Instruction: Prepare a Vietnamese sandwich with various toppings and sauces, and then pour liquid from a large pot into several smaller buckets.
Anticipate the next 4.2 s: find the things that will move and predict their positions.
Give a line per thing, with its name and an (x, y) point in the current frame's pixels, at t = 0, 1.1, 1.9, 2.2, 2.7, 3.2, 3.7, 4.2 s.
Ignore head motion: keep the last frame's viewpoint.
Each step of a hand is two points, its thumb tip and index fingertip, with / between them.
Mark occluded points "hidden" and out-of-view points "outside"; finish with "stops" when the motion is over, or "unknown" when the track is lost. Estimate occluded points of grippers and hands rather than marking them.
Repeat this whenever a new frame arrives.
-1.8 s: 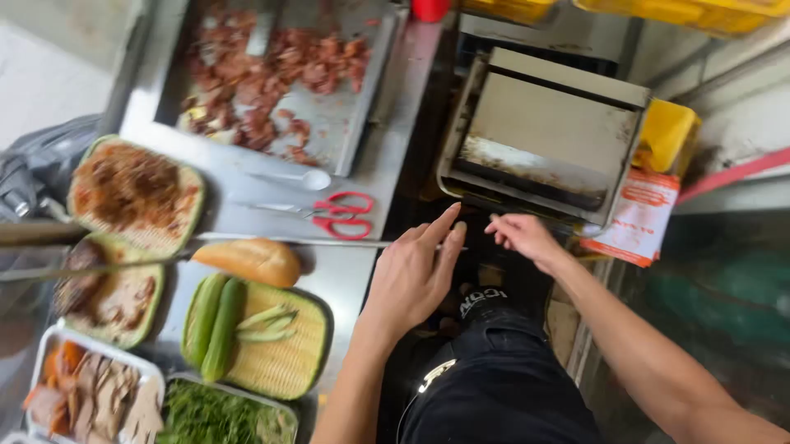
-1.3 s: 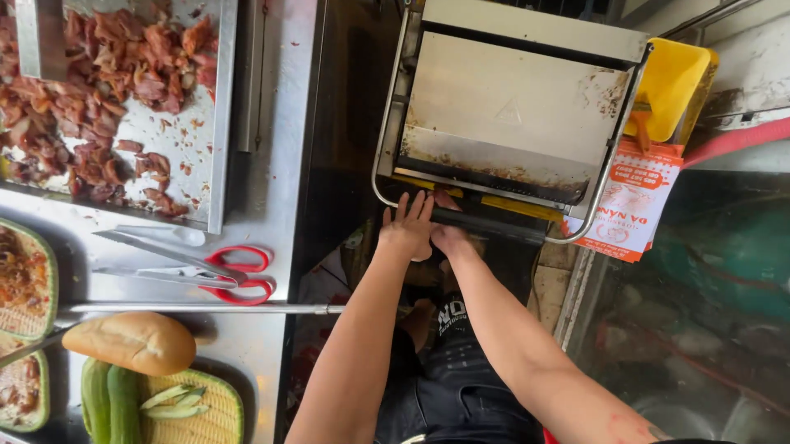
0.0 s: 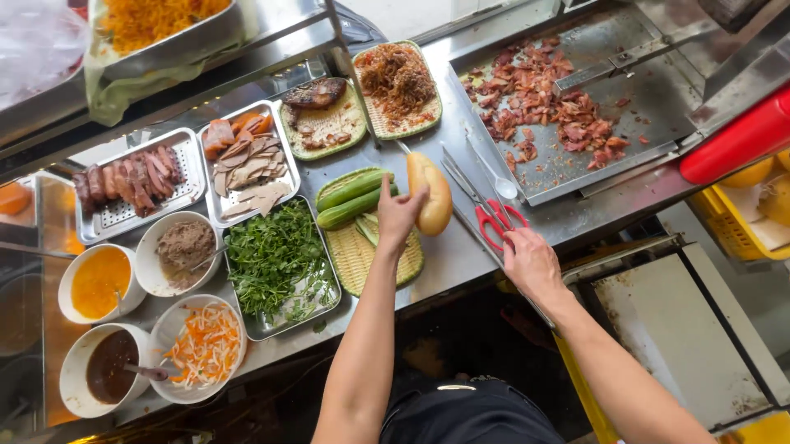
baguette roll: (428, 192) (338, 223) (350, 208) (355, 225) (367, 241) (341, 254) (383, 264) (365, 306)
red-handled scissors: (486, 208) (453, 293) (398, 299) (389, 278) (399, 265) (457, 253) (439, 234) (439, 234)
left hand: (432, 189)/(386, 176) (303, 215)/(332, 210) (321, 199)/(335, 198) (339, 226)/(341, 213) (353, 245)/(346, 221) (302, 253)/(325, 242) (385, 280)/(367, 241) (368, 343)/(340, 294)
right hand: (503, 244)/(502, 237) (450, 298)/(446, 302) (381, 301)/(399, 328) (387, 267)/(389, 301) (401, 250)/(394, 283) (446, 273)/(473, 253) (410, 266)/(414, 213) (383, 311)/(368, 246)

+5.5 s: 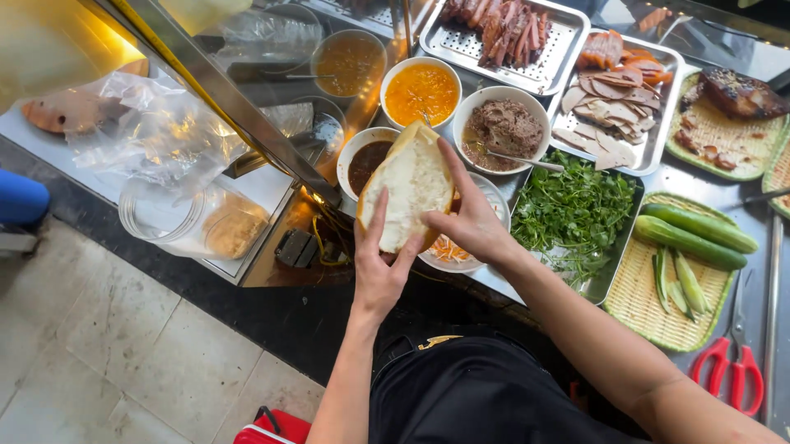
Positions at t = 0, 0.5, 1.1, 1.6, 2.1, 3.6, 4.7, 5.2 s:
baguette roll: (406, 187) (361, 174) (357, 167) (355, 168) (362, 155) (374, 128) (401, 136) (399, 137)
metal sauce spoon: (427, 120) (428, 124) (423, 103) (430, 111) (431, 112) (426, 128) hidden hidden
metal pâté spoon: (523, 160) (523, 160) (523, 160) (523, 160) (523, 160) (523, 160) (515, 153) (514, 147)
left hand: (422, 235)/(388, 188) (384, 217)/(336, 170) (382, 208)/(333, 158) (382, 210)/(331, 158) (389, 196)/(338, 138) (389, 181)/(349, 117) (407, 188)/(377, 129) (409, 189)/(378, 130)
right hand: (427, 218)/(441, 138) (426, 155)/(421, 124) (430, 102)/(430, 98) (452, 101)/(440, 106) (462, 105)/(452, 108) (432, 145)/(438, 116) (526, 151)/(515, 153) (531, 142)/(520, 146)

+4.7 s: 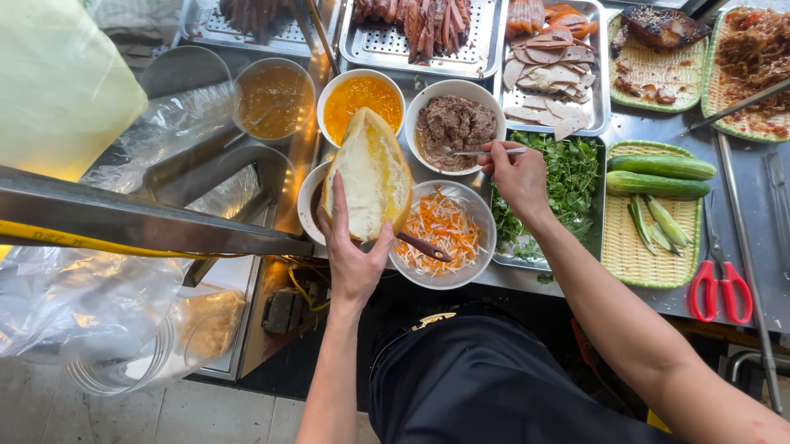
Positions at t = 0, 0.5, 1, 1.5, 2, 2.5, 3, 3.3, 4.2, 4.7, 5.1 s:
baguette roll: (368, 176) (367, 179) (371, 183) (369, 184) (372, 183) (370, 182) (372, 181) (367, 183) (374, 183) (409, 157) (406, 141)
metal pâté spoon: (484, 152) (481, 147) (473, 148) (475, 145) (485, 146) (476, 145) (469, 159) (476, 154) (472, 180) (462, 143) (468, 184)
left hand: (392, 228)/(340, 176) (395, 230)/(342, 178) (399, 232)/(345, 180) (395, 236)/(345, 183) (398, 235)/(348, 182) (392, 233)/(347, 181) (399, 228)/(350, 183) (394, 226)/(347, 182) (408, 234)/(348, 179) (434, 211)/(383, 137) (429, 207)/(382, 127)
right hand: (494, 146)/(482, 150) (496, 137)/(485, 142) (476, 149)/(471, 145) (482, 150)/(475, 146) (491, 154)/(485, 153) (483, 155)/(475, 151) (467, 161)/(459, 159) (487, 159)/(480, 159) (476, 173)/(467, 172) (494, 154)/(479, 146) (507, 185)/(489, 189)

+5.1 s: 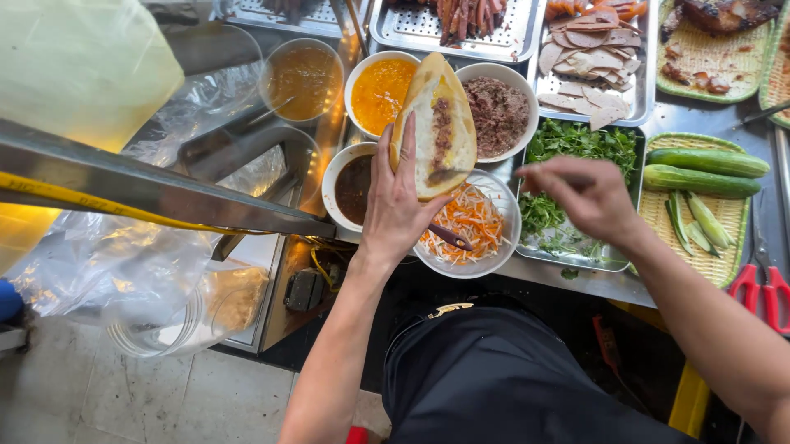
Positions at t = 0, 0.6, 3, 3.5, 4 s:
baguette roll: (434, 127) (426, 133) hidden hidden outside
metal pâté spoon: (496, 174) (475, 158) hidden hidden hidden
right hand: (537, 177)/(518, 180) (506, 188)/(493, 182) outside outside outside

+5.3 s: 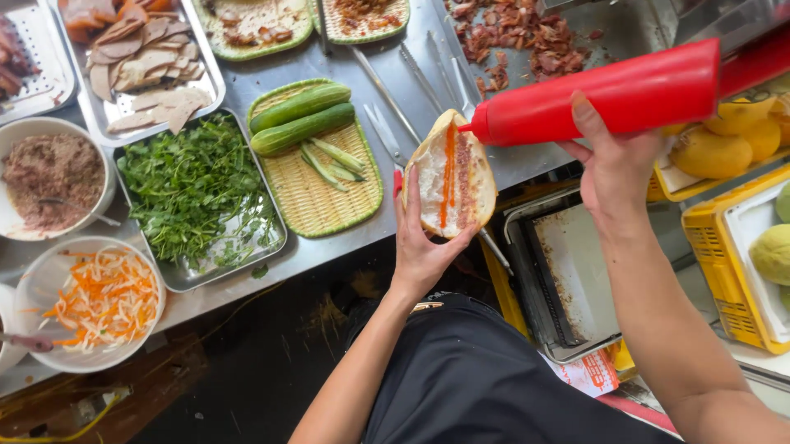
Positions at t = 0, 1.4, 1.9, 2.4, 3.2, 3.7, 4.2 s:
baguette roll: (449, 176) (195, 269) (162, 343) (172, 321) (206, 256) (208, 247) (218, 250)
red squeeze bottle: (595, 99) (649, 115) stops
metal tongs: hidden (443, 85) (235, 241) (252, 221) (274, 245) (271, 232) (281, 248)
bunch of cilantro: hidden hidden hidden (171, 232) (179, 253) (218, 255) (217, 244)
left hand: (475, 229)/(413, 168) (269, 286)/(153, 311) (231, 345)/(129, 382) (240, 325)/(135, 354) (274, 259)/(161, 277) (292, 261)/(173, 276) (288, 255)/(172, 276)
right hand: (587, 112)/(614, 88) (450, 109)/(459, 116) (279, 241)/(263, 212) (299, 227)/(281, 202) (318, 255)/(297, 223) (317, 241)/(297, 213) (335, 258)/(315, 224)

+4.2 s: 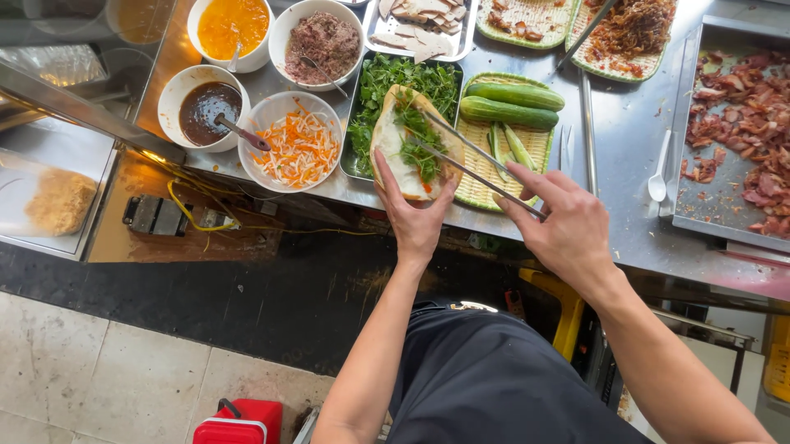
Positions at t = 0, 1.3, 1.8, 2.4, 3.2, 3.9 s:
baguette roll: (416, 144) (418, 125) (439, 103) (448, 98) (630, 112) (721, 138)
metal tongs: (479, 164) (516, 166) (530, 165) (536, 149) outside outside
bunch of cilantro: (420, 139) (424, 123) (444, 97) (453, 94) (635, 111) (725, 142)
cucumber slice: (496, 146) (485, 147) (511, 130) (492, 94) (630, 115) (720, 143)
left hand: (460, 180)/(375, 142) (447, 169)/(382, 118) (462, 155)/(404, 97) (469, 155)/(416, 94) (634, 165)/(588, 90) (715, 189)/(689, 112)
right hand: (501, 202)/(506, 166) (526, 193)/(528, 174) (534, 196)/(548, 175) (538, 190)/(555, 160) (782, 233)/outside outside

